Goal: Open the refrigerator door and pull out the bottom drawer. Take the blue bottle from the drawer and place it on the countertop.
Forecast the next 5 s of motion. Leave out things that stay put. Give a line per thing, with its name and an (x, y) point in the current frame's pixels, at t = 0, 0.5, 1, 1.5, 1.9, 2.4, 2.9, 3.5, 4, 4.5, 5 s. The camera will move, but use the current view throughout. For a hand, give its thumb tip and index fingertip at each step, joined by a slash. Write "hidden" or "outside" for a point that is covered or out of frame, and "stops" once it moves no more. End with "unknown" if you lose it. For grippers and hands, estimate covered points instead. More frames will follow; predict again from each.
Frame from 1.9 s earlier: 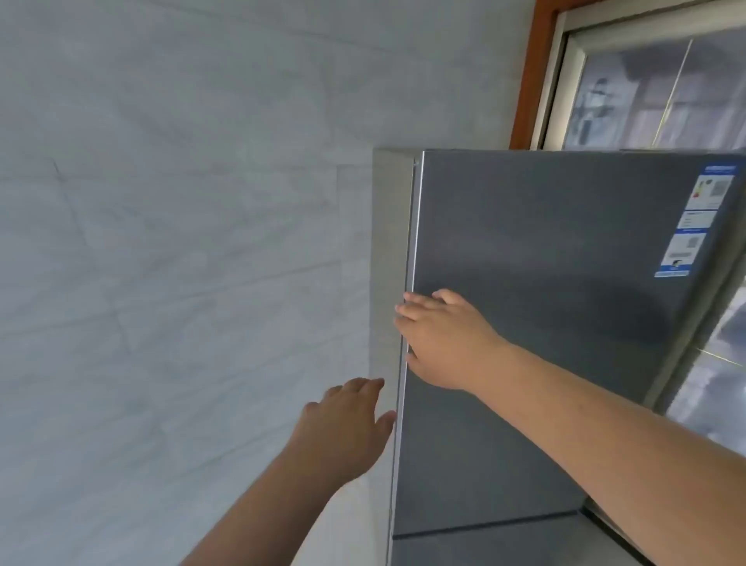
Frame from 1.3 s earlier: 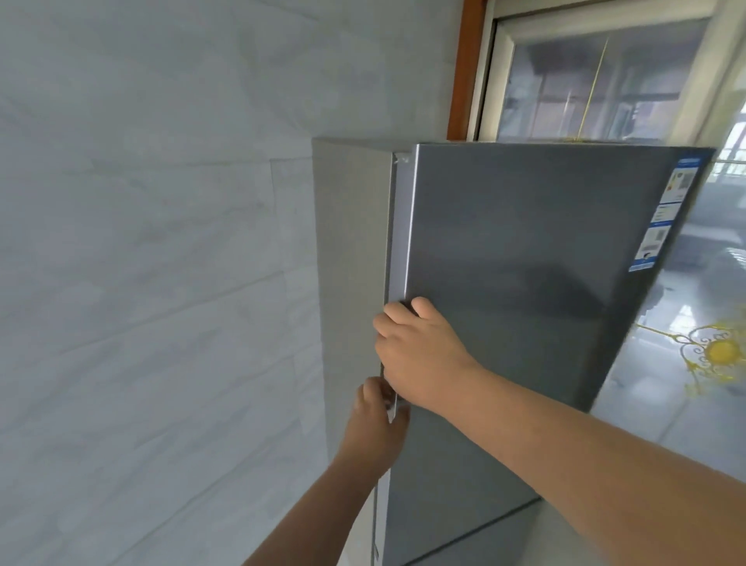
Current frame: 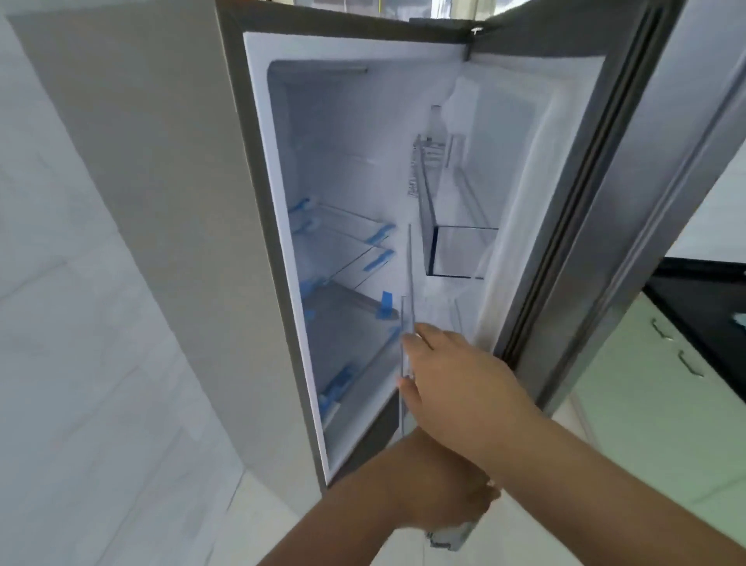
grey refrigerator door: (536, 257) (581, 258) (569, 220) (573, 218) (469, 304) stops
clear plastic fridge drawer: (364, 379) (364, 379) (364, 379) (364, 379) (364, 379) (364, 379) (364, 379) (364, 379) (381, 387) (387, 367) (395, 378)
right hand: (398, 368)/(403, 325) (605, 365)/(591, 356) (707, 331)/(680, 291) (676, 280)/(673, 255) (519, 331)/(504, 317) (422, 339)/(411, 355) (411, 352)/(397, 374) (400, 362)/(388, 382) (415, 382)/(406, 394) (403, 383)/(389, 368) (418, 390)/(408, 387)

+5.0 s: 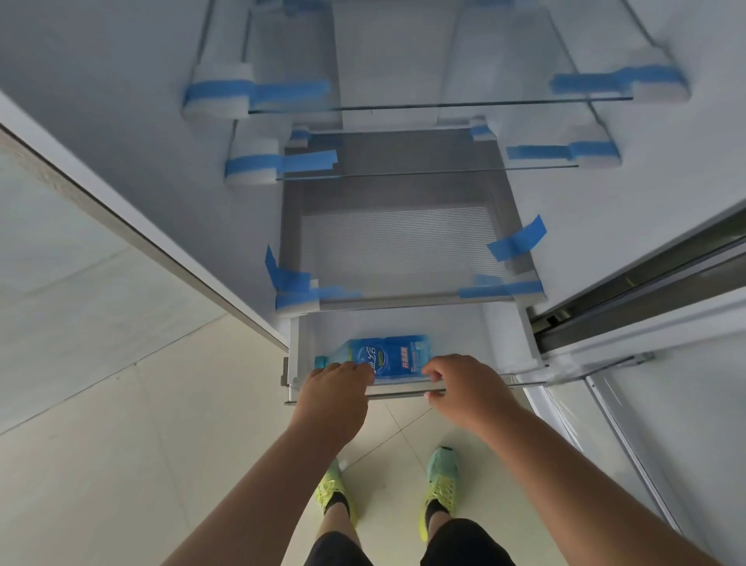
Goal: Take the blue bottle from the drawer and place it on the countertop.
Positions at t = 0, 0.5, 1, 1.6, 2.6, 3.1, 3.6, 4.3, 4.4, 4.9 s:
blue plastic bottle: (379, 357) (372, 358) (376, 358) (379, 343) (493, 250) (639, 359) hidden hidden hidden hidden
left hand: (366, 387)/(371, 369) (355, 360)/(343, 351) (346, 359)/(340, 353) (326, 349)/(335, 323) (519, 314)/(473, 155) (596, 411)/(721, 230) unknown
right hand: (426, 386)/(425, 367) (392, 356)/(402, 326) (394, 362)/(404, 328) (400, 374)/(417, 319) (479, 356)/(477, 265) (529, 431)/(625, 358) unknown

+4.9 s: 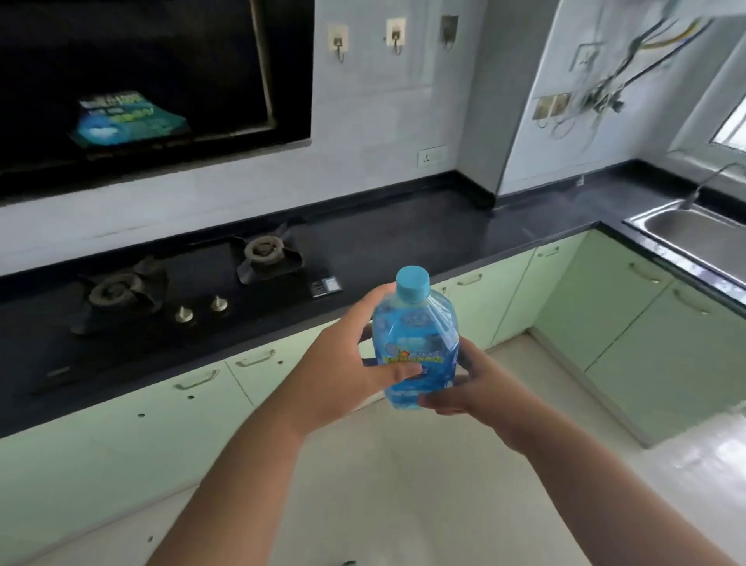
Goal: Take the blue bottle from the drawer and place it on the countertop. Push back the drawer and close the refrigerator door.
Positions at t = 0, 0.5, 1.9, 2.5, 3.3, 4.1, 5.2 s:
blue plastic bottle: (415, 341) (492, 275) (504, 151) (464, 148) (449, 195) (453, 186) hidden
left hand: (422, 365)/(406, 286) (494, 295)/(499, 229) (507, 159)/(500, 133) (467, 156)/(453, 135) (447, 208)/(436, 193) (439, 173)/(430, 161) (451, 304)/(429, 336)
right hand: (419, 402)/(423, 342) (478, 339)/(495, 297) (502, 197)/(503, 177) (469, 184)/(459, 169) (455, 205)/(444, 191) (458, 163)/(449, 159) (418, 260)/(394, 267)

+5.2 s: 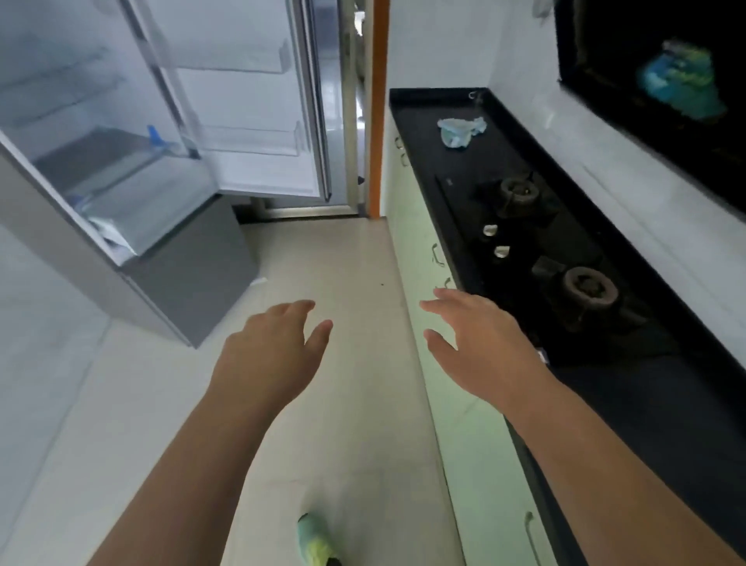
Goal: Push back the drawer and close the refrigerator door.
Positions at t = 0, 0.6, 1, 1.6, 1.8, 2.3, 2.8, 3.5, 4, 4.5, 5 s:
clear plastic fridge drawer: (157, 204) (157, 204) (157, 204) (157, 204) (157, 204) (157, 204) (163, 206) (147, 203) (138, 198) (144, 205) (144, 205)
left hand: (329, 316)/(313, 298) (155, 255)/(147, 239) (154, 189)/(143, 182) (140, 166)/(127, 167) (123, 162)/(112, 165) (112, 207)/(124, 210) (121, 204)/(144, 213) (93, 193)/(117, 202) (86, 182)/(109, 198) (87, 81)/(93, 92) outside
right hand: (428, 327)/(422, 297) (234, 240)/(236, 225) (221, 176)/(217, 168) (186, 148)/(184, 147) (169, 148)/(169, 147) (181, 155)/(186, 177) (185, 161)/(188, 184) (157, 156)/(161, 173) (151, 149)/(155, 167) (125, 87)/(122, 90) outside

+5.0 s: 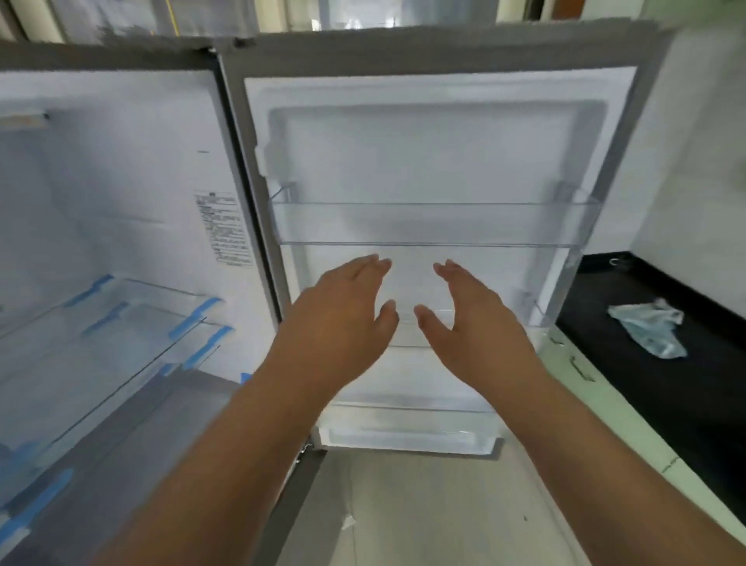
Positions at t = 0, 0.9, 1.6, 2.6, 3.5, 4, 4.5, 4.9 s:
grey refrigerator door: (425, 251) (425, 251) (474, 315) (291, 406) (172, 374) (154, 355) (137, 355) (137, 355)
left hand: (393, 296)/(386, 247) (556, 238)/(511, 205) (536, 269)/(472, 256) outside outside outside outside (403, 456)/(388, 418)
right hand: (417, 304)/(437, 259) (636, 223)/(674, 169) (700, 261)/(743, 165) outside/(449, 492) outside outside (53, 531)/(74, 448) (512, 457)/(513, 411)

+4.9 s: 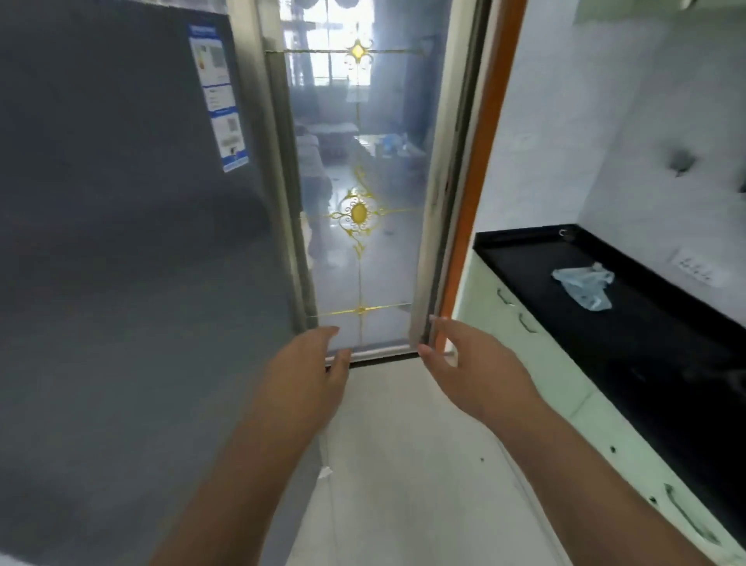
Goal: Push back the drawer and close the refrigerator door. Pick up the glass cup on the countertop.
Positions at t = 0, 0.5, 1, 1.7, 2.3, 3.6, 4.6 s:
left hand: (344, 348)/(336, 327) (519, 324)/(509, 311) (541, 241)/(531, 234) (505, 201)/(503, 199) (519, 200)/(517, 201) (562, 231)/(559, 229) (555, 221)/(557, 221)
right hand: (423, 343)/(430, 317) (608, 346)/(619, 331) (581, 258)/(591, 250) (539, 218)/(553, 217) (548, 215)/(559, 217) (564, 232)/(574, 235) (555, 224)/(568, 222)

